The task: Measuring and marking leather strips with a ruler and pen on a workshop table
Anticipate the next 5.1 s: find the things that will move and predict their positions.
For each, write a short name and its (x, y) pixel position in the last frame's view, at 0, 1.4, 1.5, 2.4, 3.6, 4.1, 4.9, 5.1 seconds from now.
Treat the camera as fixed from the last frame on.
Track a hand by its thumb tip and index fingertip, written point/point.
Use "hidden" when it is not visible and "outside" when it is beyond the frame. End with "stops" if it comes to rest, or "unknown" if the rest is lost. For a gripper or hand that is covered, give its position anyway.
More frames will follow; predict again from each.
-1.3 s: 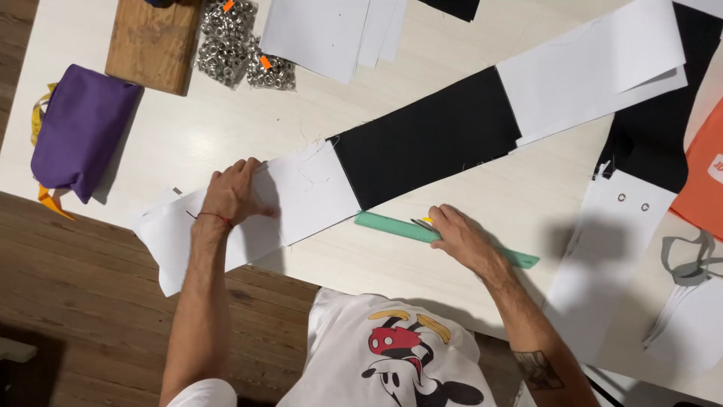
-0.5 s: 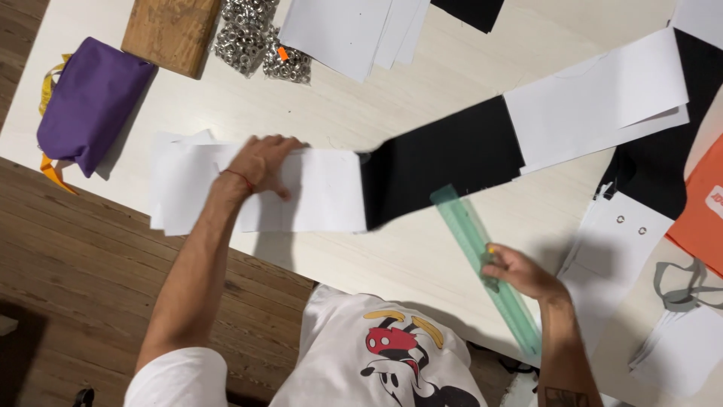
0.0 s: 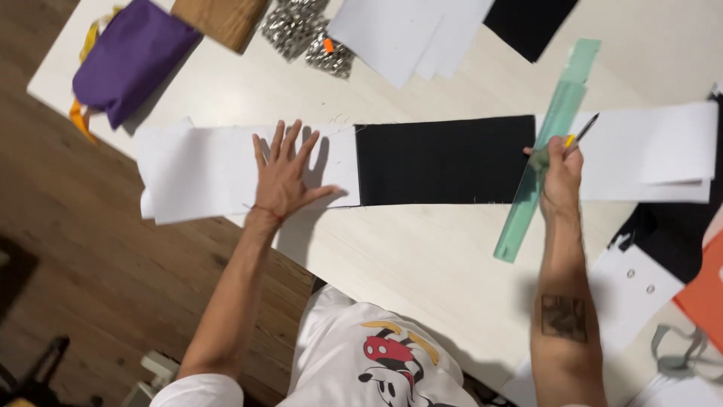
black and white fabric strip: (445, 161) (452, 185) stops
green plastic ruler: (548, 150) (547, 188) (545, 189) (400, 191) (350, 176) (350, 224) (355, 220) (350, 214)
clear ballpoint pen: (581, 135) (576, 173) (573, 169) (503, 112) (542, 87) (455, 186) (434, 186) (434, 189)
yellow seam ripper: (569, 141) (566, 178) (565, 176) (515, 104) (520, 128) stops
left hand: (340, 189)/(320, 132) (329, 138)/(332, 102) (290, 81)/(272, 55) (343, 256)/(338, 246) (356, 233)/(348, 179) (363, 225)/(364, 183) (362, 229)/(360, 172) (355, 225)/(357, 168)
right hand: (556, 135)/(554, 142) (554, 173)/(555, 187) (551, 171)/(554, 183) (501, 120)/(530, 115) (552, 99)/(552, 96) (467, 172)/(458, 175) (448, 178)/(438, 178) (447, 182)/(437, 181)

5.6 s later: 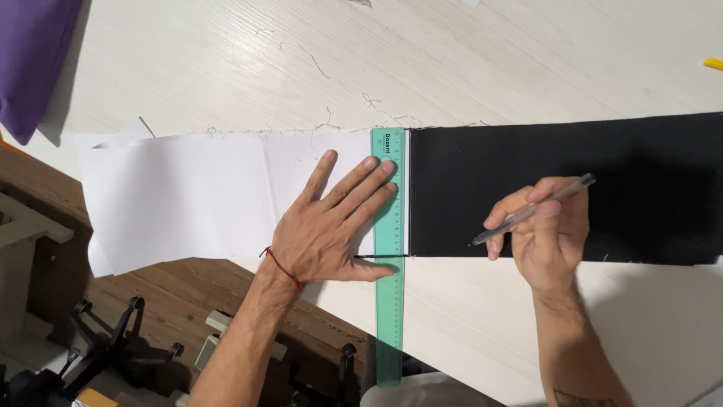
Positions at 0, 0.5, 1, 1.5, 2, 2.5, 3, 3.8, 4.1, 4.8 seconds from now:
green plastic ruler: (390, 253) (390, 247) (387, 244) (385, 245) (386, 239) (387, 234) (384, 246) (400, 269) (530, 231) (500, 209)
clear ballpoint pen: (533, 210) (538, 211) (494, 245) (479, 210) (475, 223) (472, 221) (469, 218) (479, 341) (611, 258) (593, 238)
left hand: (401, 279)/(401, 181) (401, 272)/(397, 178) (400, 271)/(398, 177) (397, 274)/(398, 178) (397, 272)/(398, 176) (396, 269)/(398, 174) (382, 275)/(352, 186) (375, 269)/(339, 232) (419, 277)/(396, 236) (445, 265)/(400, 222)
right hand: (562, 202)/(536, 197) (556, 202)/(537, 202) (452, 238)/(462, 234) (433, 194)/(446, 196) (430, 208)/(454, 212) (429, 206)/(455, 211) (431, 203)/(454, 212) (451, 310)/(465, 278) (572, 249)/(571, 211) (559, 217)/(567, 183)

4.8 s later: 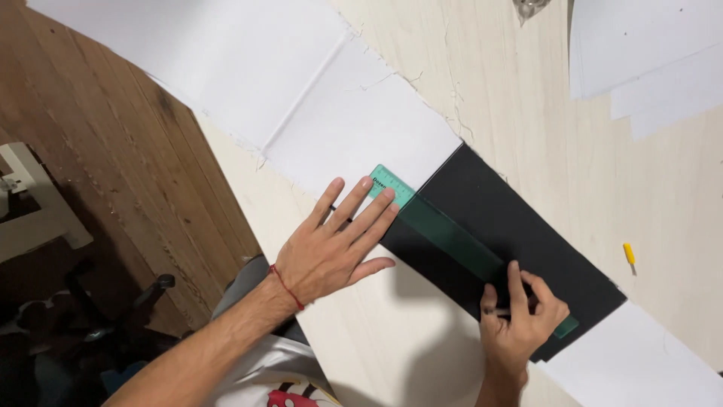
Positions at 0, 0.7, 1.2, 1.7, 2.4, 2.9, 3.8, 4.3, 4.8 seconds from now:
green plastic ruler: (469, 251) (471, 250) (472, 255) (472, 255) (476, 251) (468, 247) (468, 249) (459, 263) (375, 233)
clear ballpoint pen: (504, 312) (511, 318) (574, 332) (504, 192) (477, 203) (456, 206) (454, 206) (487, 301) (372, 315)
left hand: (399, 265)/(399, 205) (404, 269)/(408, 213) (403, 269)/(408, 217) (408, 264)/(414, 215) (409, 261)/(414, 216) (406, 257)/(411, 219) (407, 260)/(411, 218) (392, 253)/(391, 227) (355, 225)/(342, 186)
right hand: (491, 283)/(514, 264) (495, 287)/(515, 271) (612, 372)/(592, 291) (452, 175)/(465, 178) (433, 183)/(443, 188) (414, 178)/(433, 192) (413, 177)/(435, 197) (465, 285)/(484, 247) (359, 289)/(381, 272)

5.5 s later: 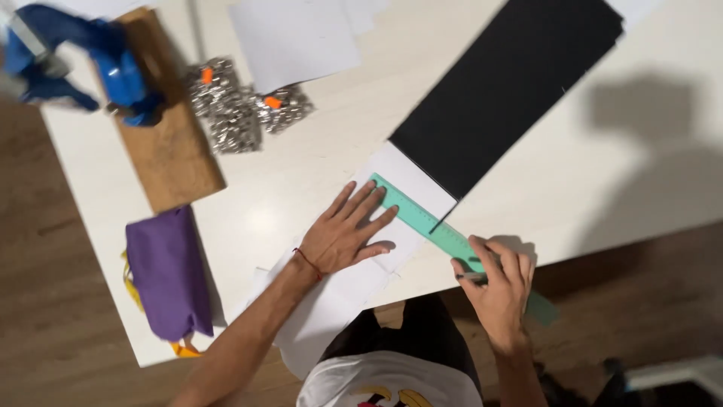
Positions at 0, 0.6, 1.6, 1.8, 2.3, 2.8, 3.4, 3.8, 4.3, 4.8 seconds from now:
green plastic ruler: (458, 245) (457, 256) (439, 243) (433, 238) (432, 238) (442, 251) stops
clear ballpoint pen: (479, 277) (469, 290) (452, 282) (452, 281) (457, 288) (458, 291) (460, 292) (460, 292) (460, 292) (470, 294)
left hand: (394, 251)/(397, 207) (386, 258)/(392, 214) (387, 260)/(390, 216) (385, 256)/(383, 208) (383, 254)/(382, 207) (383, 269)/(394, 222) stops
right hand: (452, 260)/(472, 238) (445, 268)/(467, 249) (435, 259)/(453, 242) (432, 260)/(455, 241) (439, 275)/(464, 249) (441, 272)/(462, 255) (446, 270)/(461, 259) (442, 273)/(462, 258) (443, 274)/(463, 258) (454, 278)/(476, 250)

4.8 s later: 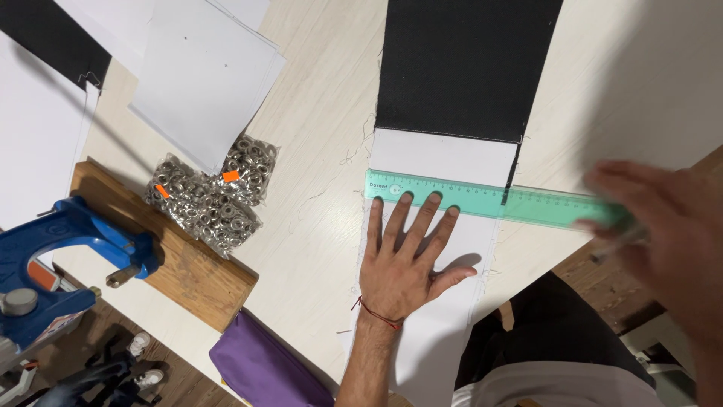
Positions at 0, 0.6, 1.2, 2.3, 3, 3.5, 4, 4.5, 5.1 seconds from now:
green plastic ruler: (542, 207) (544, 203) (512, 201) (517, 206) (501, 209) (493, 211) (505, 215) (522, 226) outside
clear ballpoint pen: (619, 243) (551, 175) (540, 189) (563, 167) (478, 171) (475, 173) (473, 172) (568, 237) outside
left hand: (482, 271)/(456, 210) (486, 266)/(458, 206) (486, 266)/(457, 205) (486, 266)/(457, 206) (484, 267)/(454, 206) (482, 266)/(453, 206) (484, 269)/(454, 208) (476, 260)/(443, 223) (446, 303)/(384, 269)
right hand: (581, 229)/(593, 177) (478, 184)/(487, 179) (475, 185)/(495, 187) (490, 166)/(511, 164) (431, 178)/(448, 177) (428, 176)/(445, 177) (427, 178)/(449, 176) (540, 231)/(539, 174) outside

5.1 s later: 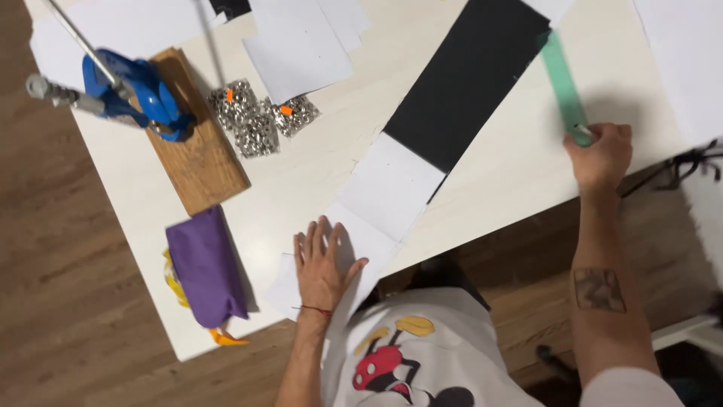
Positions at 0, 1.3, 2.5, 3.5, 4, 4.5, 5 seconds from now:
black and white fabric strip: (469, 79) (486, 69) (472, 58) (466, 75) (464, 57) (441, 67) (436, 79)
green plastic ruler: (564, 85) (620, 75) (620, 75) (620, 75) (620, 75) (620, 75) hidden
clear ballpoint pen: (586, 132) hidden (493, 42) (560, 79) (560, 79) (560, 79) hidden
yellow seam ripper: hidden outside outside outside (418, 159) stops
left hand: (367, 259)/(337, 223) (365, 254)/(313, 234) (354, 233)/(332, 220) (387, 189)/(368, 170) (389, 177)/(381, 169) (386, 163)/(380, 166) (391, 153)/(387, 155)
right hand: (569, 135)/(588, 132) (428, 237)/(393, 207) (511, 52)/(490, 36) outside (416, 167)/(414, 161) (407, 163)/(411, 158) (405, 165)/(410, 161)

